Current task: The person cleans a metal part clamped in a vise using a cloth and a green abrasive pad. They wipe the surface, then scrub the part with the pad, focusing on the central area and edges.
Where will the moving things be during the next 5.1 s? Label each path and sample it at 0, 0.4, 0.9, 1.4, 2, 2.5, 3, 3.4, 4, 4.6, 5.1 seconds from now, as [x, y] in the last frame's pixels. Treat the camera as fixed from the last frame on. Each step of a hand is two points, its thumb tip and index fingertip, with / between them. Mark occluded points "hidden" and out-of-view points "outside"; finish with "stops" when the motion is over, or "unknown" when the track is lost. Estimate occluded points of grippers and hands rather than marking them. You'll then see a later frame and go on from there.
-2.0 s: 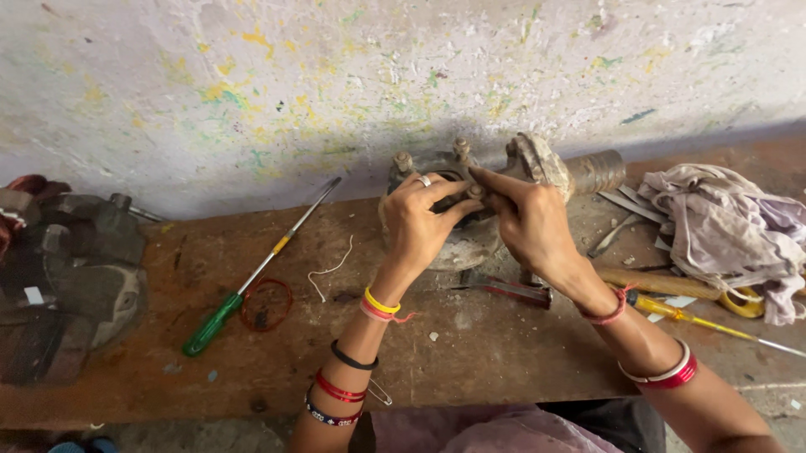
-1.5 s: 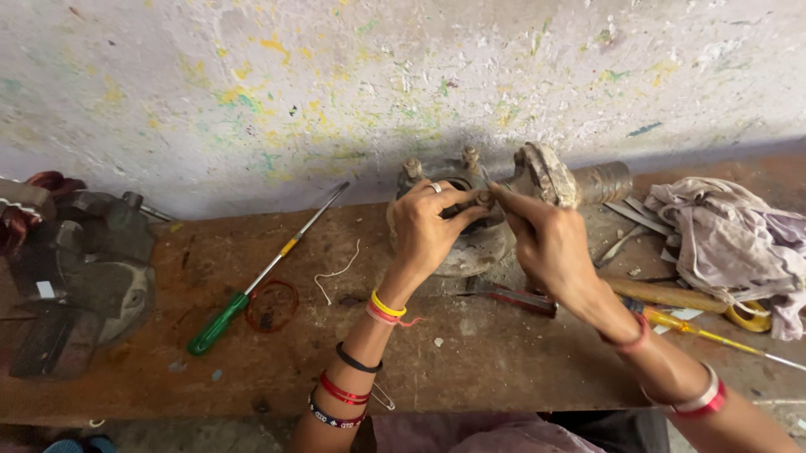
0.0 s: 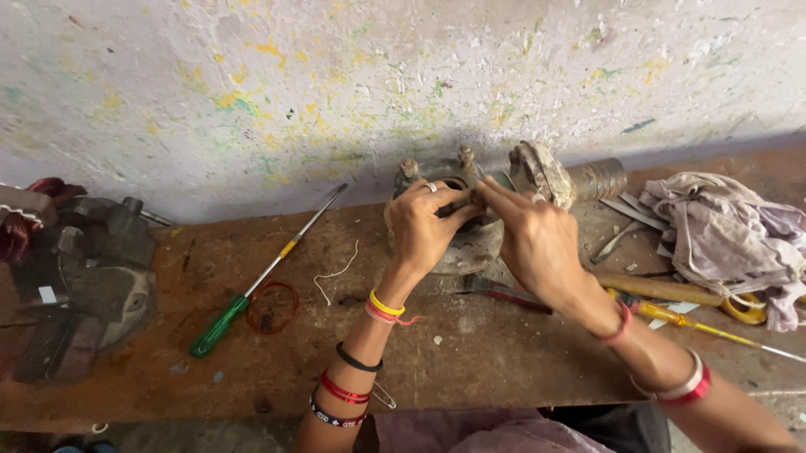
green-backed abrasive pad: [499, 185] [502, 181] [509, 202] [487, 184] [497, 197] [488, 182] [488, 187] [483, 184] [495, 203] [482, 179] [512, 177]
left hand: [480, 204]/[471, 192] [479, 204]/[470, 190] [477, 205]/[472, 190] [475, 205]/[467, 191] [478, 204]/[470, 189] [477, 205]/[469, 190] [478, 208]/[469, 193] [475, 207]/[467, 192] [478, 209]/[468, 191] [480, 204]/[470, 194] [492, 208]/[452, 204]
right hand: [520, 224]/[482, 187] [522, 231]/[485, 191] [525, 242]/[490, 195] [502, 214]/[492, 179] [506, 218]/[496, 184] [500, 205]/[488, 172] [503, 214]/[491, 180] [498, 202]/[482, 170] [507, 221]/[493, 184] [495, 196]/[481, 168] [524, 190]/[516, 163]

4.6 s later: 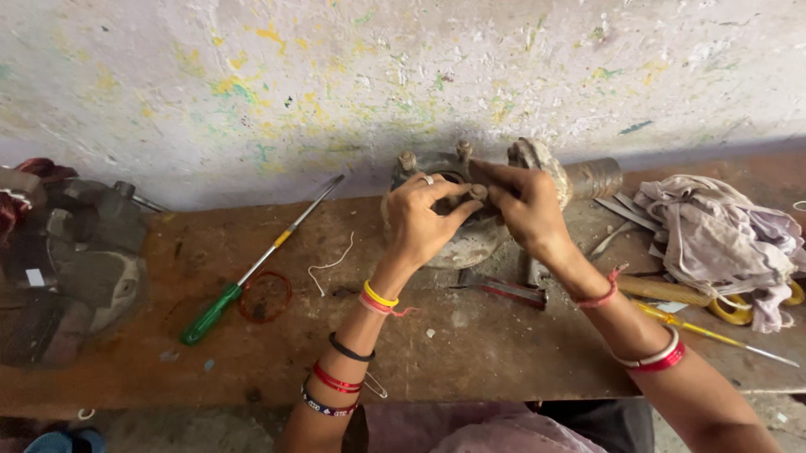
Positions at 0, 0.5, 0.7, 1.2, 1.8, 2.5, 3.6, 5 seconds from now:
green-backed abrasive pad: [482, 174] [512, 172] [511, 174] [494, 185] [492, 185] [485, 180] [487, 184] [490, 169]
left hand: [480, 198]/[470, 188] [492, 202]/[452, 198] [482, 202]/[461, 193] [485, 205]/[473, 185] [486, 201]/[474, 187] [480, 201]/[470, 186] [478, 199]/[465, 185] [474, 202]/[462, 190]
right hand: [495, 190]/[482, 163] [524, 185]/[516, 158] [521, 191]/[513, 163] [503, 206]/[492, 171] [505, 208]/[492, 175] [501, 211]/[489, 177] [499, 208]/[485, 174] [513, 212]/[470, 186]

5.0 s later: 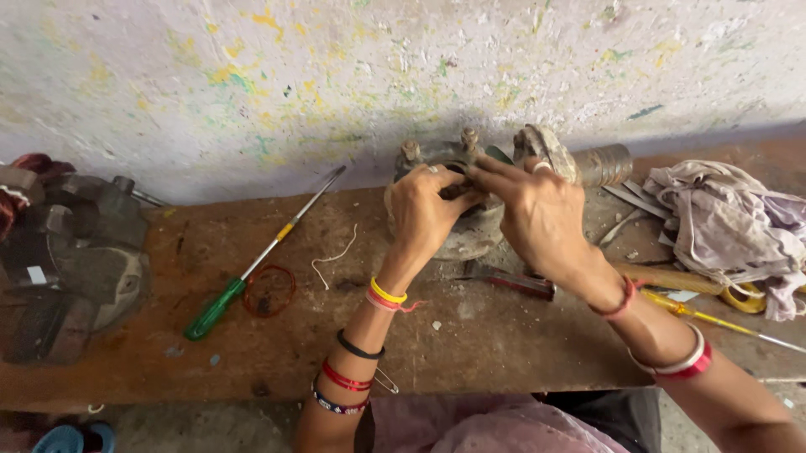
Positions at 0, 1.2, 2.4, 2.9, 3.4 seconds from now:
green-backed abrasive pad: [496, 159] [494, 178] [492, 171] [482, 169] [504, 176]
left hand: [479, 193]/[468, 181] [483, 192]/[457, 192] [483, 190]/[456, 192] [478, 190]/[455, 192] [487, 197]/[447, 187]
right hand: [521, 203]/[476, 177] [504, 192]/[487, 158] [511, 201]/[497, 166] [503, 188]/[485, 156] [520, 190]/[506, 155]

